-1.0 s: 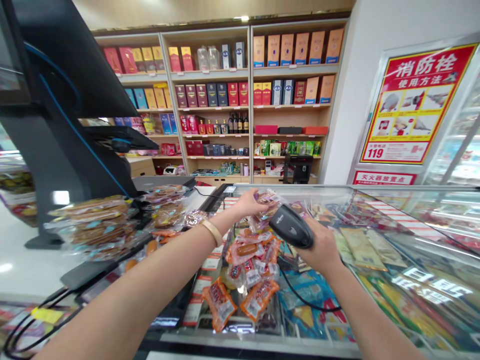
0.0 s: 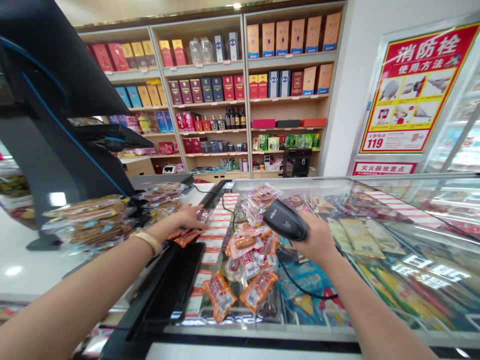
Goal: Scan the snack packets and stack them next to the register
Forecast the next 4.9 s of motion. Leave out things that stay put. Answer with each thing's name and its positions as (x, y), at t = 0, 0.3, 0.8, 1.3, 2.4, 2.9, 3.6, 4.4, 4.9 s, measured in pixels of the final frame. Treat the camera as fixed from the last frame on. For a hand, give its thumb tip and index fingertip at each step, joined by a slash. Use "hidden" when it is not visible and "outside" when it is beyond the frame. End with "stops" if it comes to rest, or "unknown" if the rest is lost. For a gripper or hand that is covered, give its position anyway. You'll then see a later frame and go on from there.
black handheld barcode scanner: (286, 221) (285, 222) (280, 225) (272, 231) (282, 225) (268, 231) (253, 232) stops
clear snack packet with purple print: (203, 215) (204, 217) (211, 201) (234, 203) (261, 191) stops
orange-edged snack packet: (188, 237) (188, 237) (188, 237) (188, 237) (188, 237) (198, 233) (209, 226) (212, 243) (212, 243)
left hand: (207, 229)/(202, 209) (197, 230)/(209, 211) (209, 212)/(211, 192) (227, 216)/(240, 190) (206, 202)/(206, 192) (195, 234)/(193, 235) (210, 231)/(217, 224) (189, 233)/(189, 220) (159, 252)/(165, 240)
right hand: (287, 229)/(290, 227) (287, 231)/(290, 229) (283, 235)/(287, 231) (276, 242)/(276, 233) (286, 235)/(288, 231) (270, 237)/(274, 236) (260, 243)/(260, 238) (257, 240)/(257, 235) (257, 241)/(256, 236)

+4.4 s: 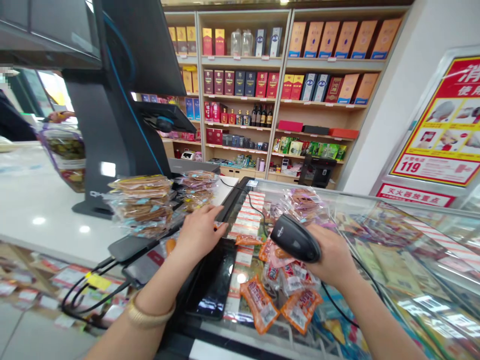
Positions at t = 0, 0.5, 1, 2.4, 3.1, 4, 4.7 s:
sausage snack packet with red and white label: hidden hidden (191, 225) (237, 213) (255, 234) hidden hidden
sausage snack packet with red and white label: (170, 246) (170, 246) (170, 246) (170, 246) (170, 246) (213, 237) (232, 204)
left hand: (224, 225)/(224, 212) (193, 238)/(196, 227) (174, 227)/(175, 224) (223, 208)/(226, 206) (241, 227)/(248, 223) (198, 242)/(213, 226) (245, 209)/(234, 206)

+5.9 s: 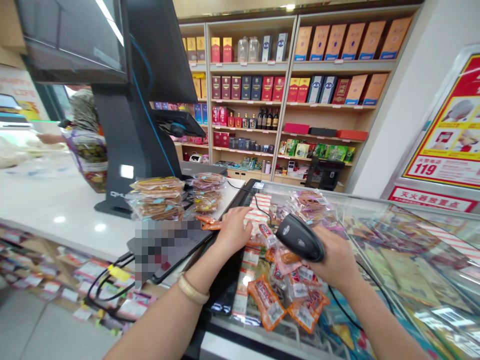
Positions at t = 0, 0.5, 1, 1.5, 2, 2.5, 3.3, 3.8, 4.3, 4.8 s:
orange-edged sausage snack packet: (212, 226) (224, 224) (237, 214) (266, 222) (266, 234) (259, 269) stops
orange-edged snack packet: (205, 219) (205, 219) (205, 219) (205, 219) (205, 219) (222, 216) (242, 213) (260, 223) (266, 234) (259, 257)
left hand: (247, 223)/(252, 212) (215, 226)/(222, 226) (232, 218)/(237, 215) (254, 224)/(263, 216) (261, 234)/(267, 227) (218, 227)/(221, 218) (244, 214)/(244, 207) (257, 230)/(259, 214) (269, 249)/(270, 230) (227, 184)/(222, 172)

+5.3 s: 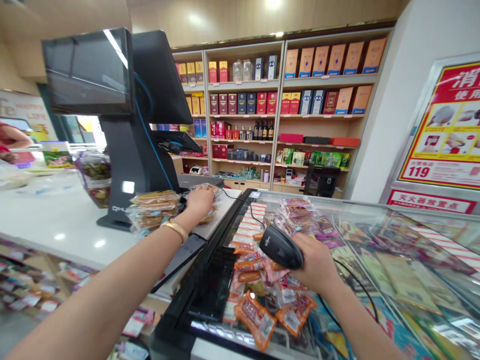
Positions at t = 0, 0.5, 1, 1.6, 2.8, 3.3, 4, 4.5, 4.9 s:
clear packet of tan snack with blue label: (211, 189) (212, 189) (239, 204) (235, 229) (246, 227) (246, 227) (246, 227) hidden hidden
clear snack packet with purple print: hidden hidden (206, 196) (206, 196) (206, 196) (206, 196) (221, 198) (253, 217) (253, 226)
left hand: (213, 198)/(211, 195) (206, 188)/(212, 185) (221, 200)/(219, 201) (223, 215)/(222, 220) (213, 194)/(203, 190) (215, 201)/(203, 187) (219, 205)/(211, 184) (244, 230)/(248, 198) (251, 235)/(246, 213)

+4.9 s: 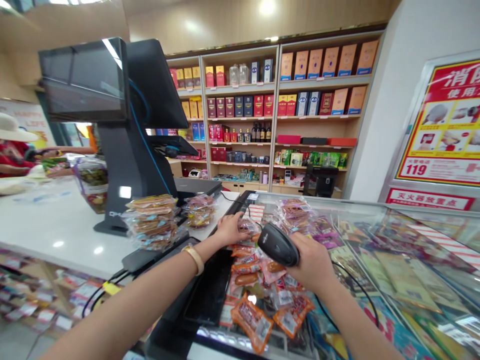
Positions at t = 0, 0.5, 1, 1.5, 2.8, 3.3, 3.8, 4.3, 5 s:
clear snack packet with purple print: (199, 202) (199, 202) (207, 200) (208, 202) (237, 216) (243, 225) (243, 229) stops
clear packet of tan snack with blue label: hidden hidden hidden hidden (200, 209) (200, 209) (200, 209) (205, 209) (226, 212)
left hand: (249, 237)/(244, 215) (217, 202)/(203, 195) (216, 202)/(203, 198) (212, 206)/(206, 199) (231, 227)/(235, 214) (240, 230)/(240, 221) (205, 206)/(207, 192) (214, 210)/(198, 204) (223, 224)/(224, 198)

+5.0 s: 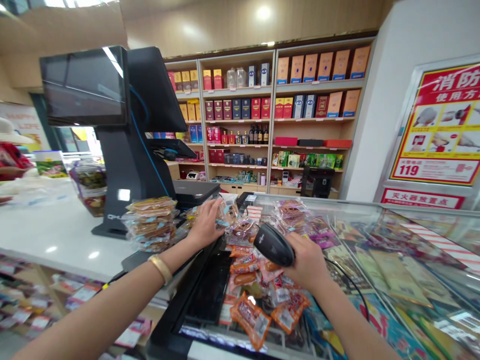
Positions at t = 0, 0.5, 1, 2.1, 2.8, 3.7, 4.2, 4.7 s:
black handheld barcode scanner: (274, 245) (276, 241) (277, 244) (296, 278) (295, 278) (294, 281) (294, 282) (290, 284)
clear packet of tan snack with blue label: (225, 213) (242, 230) hidden (238, 227) (238, 227) hidden hidden hidden
clear packet of tan snack with yellow label: (151, 204) (151, 204) (151, 204) (151, 204) (154, 203) (221, 240) (240, 262) (238, 271)
left hand: (221, 225)/(222, 199) (232, 242)/(238, 213) unknown
right hand: (279, 256)/(282, 253) (283, 252)/(284, 249) (278, 251)/(284, 249) (304, 291)/(304, 274) (303, 292)/(303, 274) (298, 296)/(302, 280) (300, 297)/(302, 280) (300, 298)/(299, 283)

